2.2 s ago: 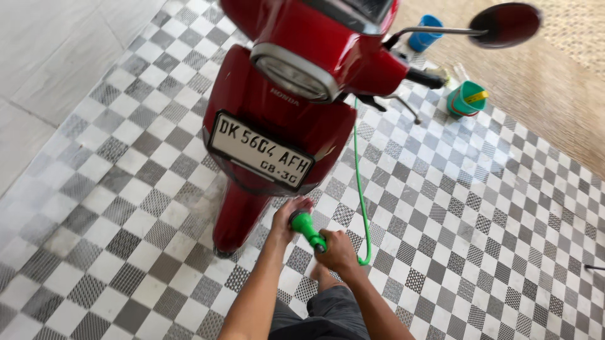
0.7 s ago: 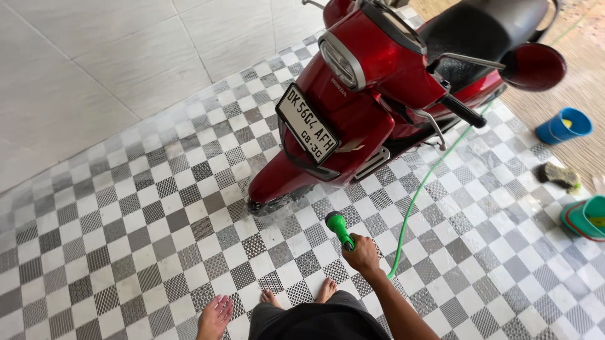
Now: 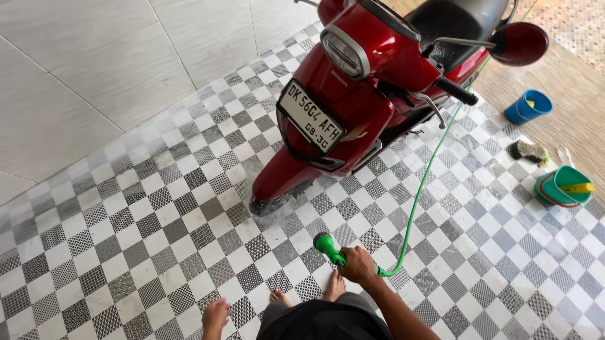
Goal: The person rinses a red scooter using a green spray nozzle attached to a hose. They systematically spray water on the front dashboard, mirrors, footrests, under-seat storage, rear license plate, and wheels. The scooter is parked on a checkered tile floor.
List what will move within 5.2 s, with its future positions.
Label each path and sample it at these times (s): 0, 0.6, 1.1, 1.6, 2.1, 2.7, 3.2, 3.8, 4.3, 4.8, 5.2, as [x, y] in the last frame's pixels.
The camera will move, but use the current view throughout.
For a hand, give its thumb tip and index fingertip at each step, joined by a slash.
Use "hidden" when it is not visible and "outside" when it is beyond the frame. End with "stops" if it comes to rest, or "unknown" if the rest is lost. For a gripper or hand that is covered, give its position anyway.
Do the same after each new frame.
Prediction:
green hose spray nozzle: [329, 248] [312, 252] [315, 266] [324, 260] [344, 258] [355, 251] [352, 256] [342, 257] [360, 256] [358, 271] [382, 276]
left hand: [224, 300]/[227, 299] [231, 283]/[235, 278] [254, 259]/[259, 254] [308, 241]/[318, 248] [333, 239]/[334, 248] [342, 233]/[341, 244] [338, 238]/[339, 249] [326, 247]/[328, 254] [249, 316]/[250, 324] [253, 320]/[255, 328] [312, 296]/[306, 291]
right hand: [341, 263]/[342, 263] [326, 265]/[328, 262] [329, 283]/[331, 276] [337, 280]/[339, 269] [360, 266]/[361, 260] [370, 260]/[372, 255] [368, 263]/[370, 261] [359, 270]/[360, 265] [376, 267]/[376, 266] [374, 286]/[376, 281] [403, 288]/[401, 287]

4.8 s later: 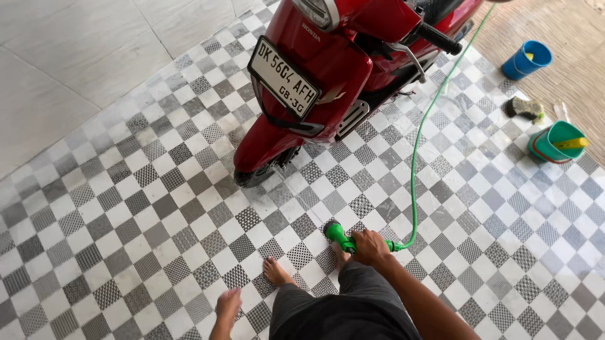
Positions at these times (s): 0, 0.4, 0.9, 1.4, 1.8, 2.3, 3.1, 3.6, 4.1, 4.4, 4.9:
green hose spray nozzle: [338, 236] [362, 240] [409, 243] [456, 255] [489, 254] [493, 238] [497, 249] [508, 262] [519, 267] [521, 268] [514, 269]
left hand: [239, 288]/[242, 294] [293, 263]/[288, 258] [398, 252]/[394, 241] [460, 264]/[432, 252] [504, 268]/[470, 255] [514, 257]/[490, 245] [505, 264]/[485, 253] [524, 282]/[500, 265] [532, 287]/[514, 270] stops
right hand: [354, 250]/[356, 245] [383, 250]/[381, 249] [423, 256]/[428, 258] [470, 268]/[479, 272] [494, 262]/[501, 264] [509, 245]/[511, 249] [506, 259]/[506, 259] [513, 270]/[517, 273] [525, 273]/[529, 277] [528, 275]/[534, 277] [521, 276]/[525, 280]

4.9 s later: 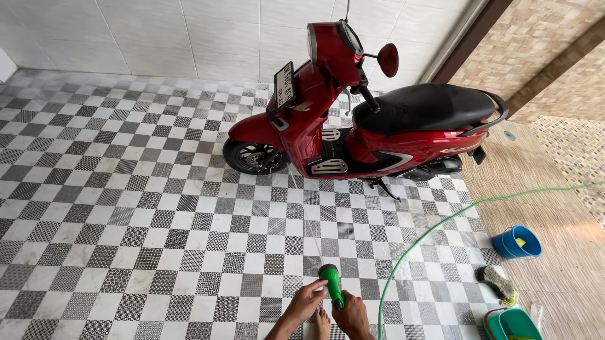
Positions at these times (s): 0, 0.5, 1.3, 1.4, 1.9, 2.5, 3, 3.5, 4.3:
green hose spray nozzle: [333, 283] [324, 288] [336, 279] [336, 277] [334, 268] [332, 261] [331, 262] [330, 262] [337, 264]
left hand: [327, 293]/[328, 280] [317, 296]/[317, 285] [329, 285]/[331, 276] [327, 278]/[326, 271] [333, 245]/[328, 261] [329, 237]/[332, 252] [324, 239]/[329, 253] [324, 238]/[327, 252] [334, 236]/[338, 251]
right hand: [338, 301]/[339, 307] [326, 305]/[331, 310] [341, 298]/[342, 302] [342, 296]/[344, 300] [339, 283]/[338, 286] [339, 276]/[339, 277] [339, 276]/[340, 280] [336, 278]/[337, 279] [340, 282]/[340, 281]

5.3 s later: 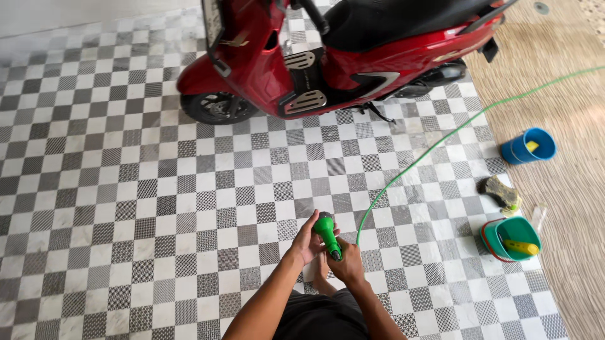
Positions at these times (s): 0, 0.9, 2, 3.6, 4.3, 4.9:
green hose spray nozzle: [328, 234] [392, 168] [420, 200] [327, 223] [332, 234] [363, 246]
left hand: [318, 210]/[330, 220] [383, 149]/[393, 155] [385, 159]/[390, 160] [251, 269]/[254, 265] [255, 266]/[257, 262] [355, 234]/[353, 242]
right hand: [329, 251]/[331, 252] [393, 179]/[397, 188] [420, 219]/[425, 224] [321, 244]/[326, 248] [326, 254]/[332, 262] [354, 264]/[363, 273]

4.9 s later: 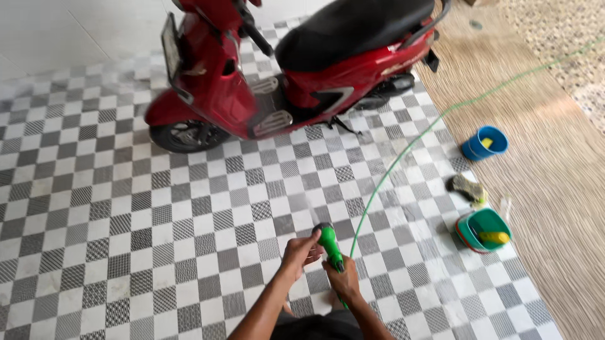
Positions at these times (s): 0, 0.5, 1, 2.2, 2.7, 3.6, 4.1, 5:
green hose spray nozzle: [330, 245] [365, 224] [404, 207] [450, 168] [495, 175] [495, 173] [452, 163] [365, 134]
left hand: [319, 233]/[320, 242] [364, 212]/[359, 224] [404, 196]/[400, 209] [442, 154]/[439, 166] [479, 164]/[484, 171] [477, 159]/[479, 169] [446, 142]/[445, 155] [363, 123]/[360, 127]
right hand: [323, 263]/[332, 271] [359, 243]/[366, 250] [400, 224]/[405, 230] [454, 178]/[465, 181] [503, 186]/[511, 191] [512, 185]/[514, 186] [461, 178]/[458, 170] [370, 143]/[369, 139]

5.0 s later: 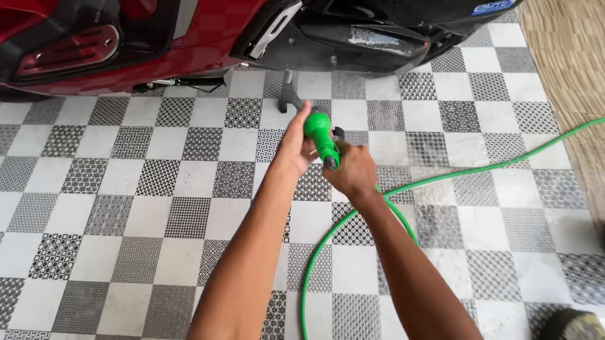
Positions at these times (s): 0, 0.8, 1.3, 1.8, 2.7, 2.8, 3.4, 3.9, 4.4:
green hose spray nozzle: [321, 137] [297, 67] [292, 61] [293, 63] [338, 78] [337, 78] [320, 51] [359, 64] [363, 27]
left hand: [310, 99]/[316, 114] [259, 154]/[256, 155] [240, 205]/[230, 200] [252, 203]/[246, 197] [279, 154]/[276, 147] [274, 156]/[272, 149] [257, 162]/[254, 156] [264, 156]/[260, 150] [250, 166]/[247, 161]
right hand: [327, 167]/[333, 154] [303, 97]/[314, 90] [298, 90]/[308, 82] [299, 92]/[311, 84] [340, 106]/[348, 102] [339, 104]/[348, 101] [325, 81]/[330, 75] [365, 99]/[373, 90] [368, 66]/[371, 69]

